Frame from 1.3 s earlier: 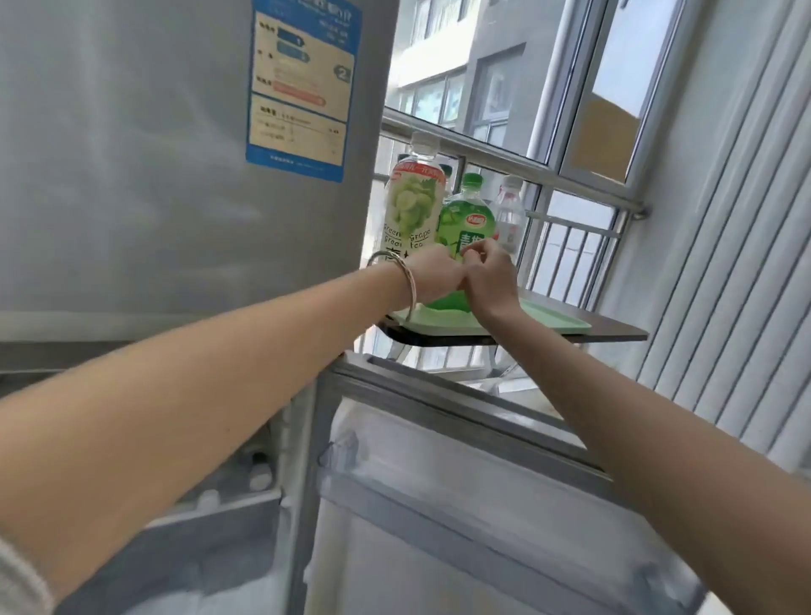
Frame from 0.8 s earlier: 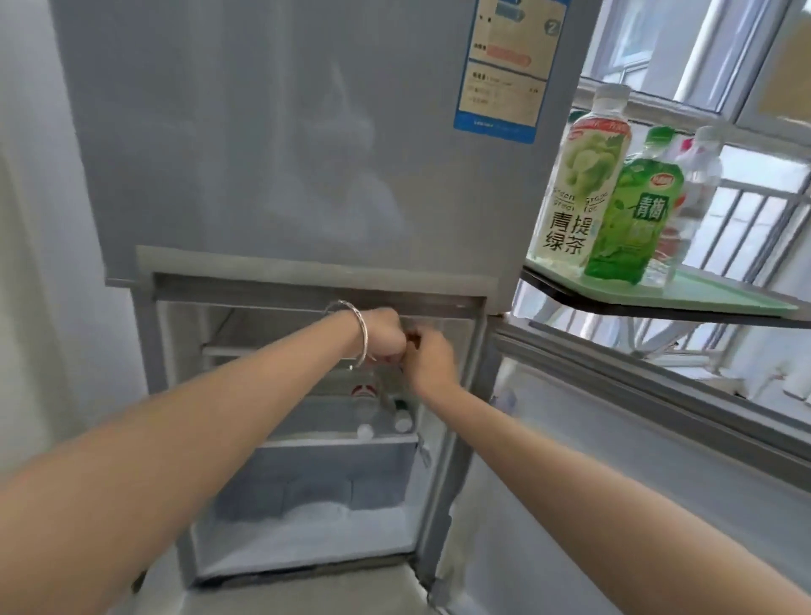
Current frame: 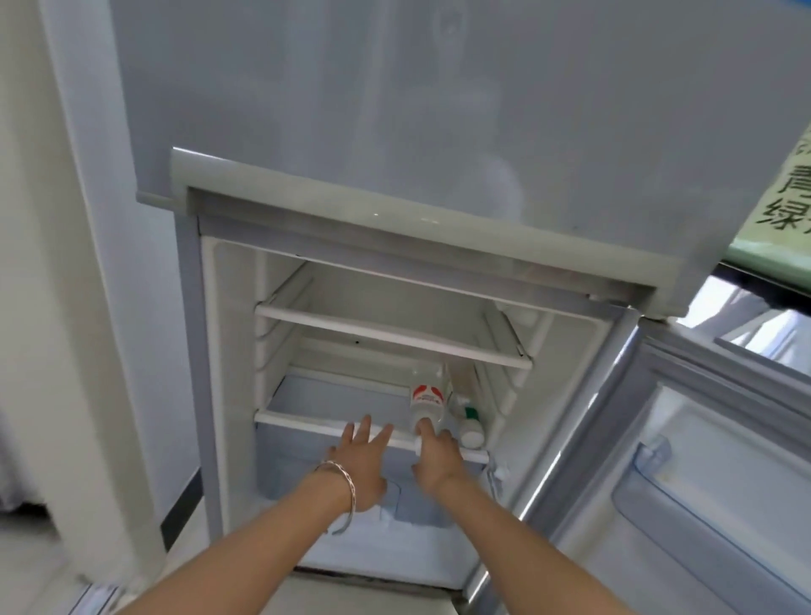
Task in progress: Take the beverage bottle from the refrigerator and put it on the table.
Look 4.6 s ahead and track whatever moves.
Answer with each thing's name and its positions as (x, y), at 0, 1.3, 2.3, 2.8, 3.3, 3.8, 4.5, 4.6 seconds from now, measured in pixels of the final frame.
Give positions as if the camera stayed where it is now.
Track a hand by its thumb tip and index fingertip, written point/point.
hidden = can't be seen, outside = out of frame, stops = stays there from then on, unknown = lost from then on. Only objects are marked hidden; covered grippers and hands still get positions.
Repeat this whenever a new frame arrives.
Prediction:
clear water bottle with red and white label: (428, 399) (727, 290) outside outside stops
left hand: (379, 478)/(391, 417) outside/(808, 200) outside outside (778, 316)/(715, 279) (437, 429)/(424, 388) (440, 449)/(425, 410) (439, 440)/(431, 397)
right hand: (420, 464)/(419, 429) (727, 386)/(734, 318) outside outside (571, 359)/(587, 331) (446, 452)/(458, 403) (446, 445)/(439, 409) (450, 432)/(445, 395)

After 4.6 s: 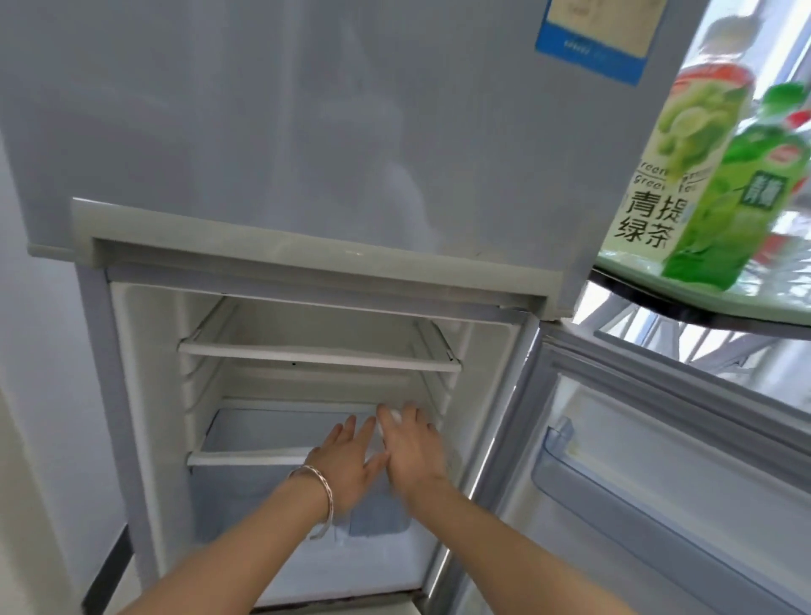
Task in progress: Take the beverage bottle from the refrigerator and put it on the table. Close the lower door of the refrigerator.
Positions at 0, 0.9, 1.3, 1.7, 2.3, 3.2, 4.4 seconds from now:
clear bottle with white cap and green neck label: (398, 408) (617, 293) outside (746, 188) stops
gray lower refrigerator door: (646, 488) (646, 488) (646, 488) (646, 488) (646, 488) (401, 613) (334, 430)
left hand: (383, 452)/(372, 412) (718, 239)/(697, 239) outside (795, 212)/(746, 194) (711, 439)/(696, 378) (478, 427)/(460, 337) (258, 399)/(233, 307)
right hand: (394, 442)/(386, 407) (597, 379)/(626, 262) (752, 204)/(808, 166) (706, 232)/(726, 206) outside/(796, 458) (502, 483)/(473, 448) (263, 410)/(299, 311)

